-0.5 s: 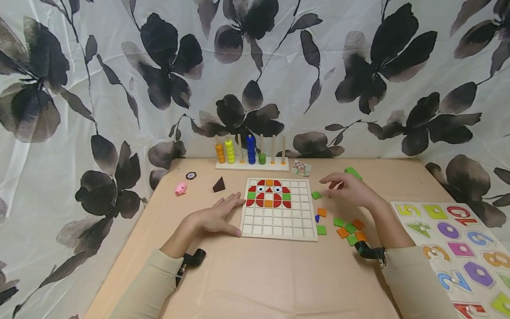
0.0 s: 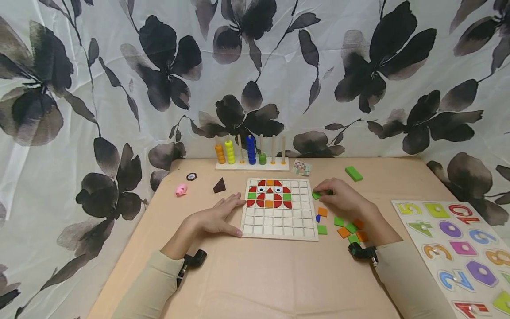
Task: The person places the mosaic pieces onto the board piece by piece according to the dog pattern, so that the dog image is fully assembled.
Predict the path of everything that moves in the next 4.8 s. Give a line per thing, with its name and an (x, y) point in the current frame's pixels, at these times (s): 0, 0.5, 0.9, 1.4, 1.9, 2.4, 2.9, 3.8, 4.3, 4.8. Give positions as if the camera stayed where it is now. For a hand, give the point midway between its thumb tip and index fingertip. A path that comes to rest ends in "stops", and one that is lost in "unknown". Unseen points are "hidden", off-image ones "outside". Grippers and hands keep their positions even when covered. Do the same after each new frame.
green square tile: (316, 195) (305, 191) (273, 211) (268, 212) stops
orange square tile: (359, 224) (359, 224) (359, 224) (359, 224) (359, 224) (359, 224) (357, 223) (291, 199) (278, 213) (278, 213)
right hand: (317, 196) (305, 194) (272, 214) (266, 217) (284, 212) (349, 223) (356, 226) (290, 199) (274, 212) (275, 215)

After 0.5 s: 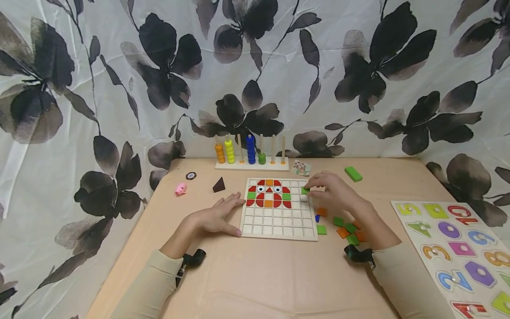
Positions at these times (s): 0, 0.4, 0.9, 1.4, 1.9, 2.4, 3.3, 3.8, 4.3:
green square tile: (305, 191) (273, 210) (268, 211) stops
orange square tile: (358, 224) (358, 224) (358, 224) (358, 224) (358, 224) (356, 223) (291, 199) (277, 212) (277, 213)
right hand: (305, 194) (272, 213) (266, 216) (283, 212) (349, 223) (356, 226) (290, 199) (274, 212) (274, 214)

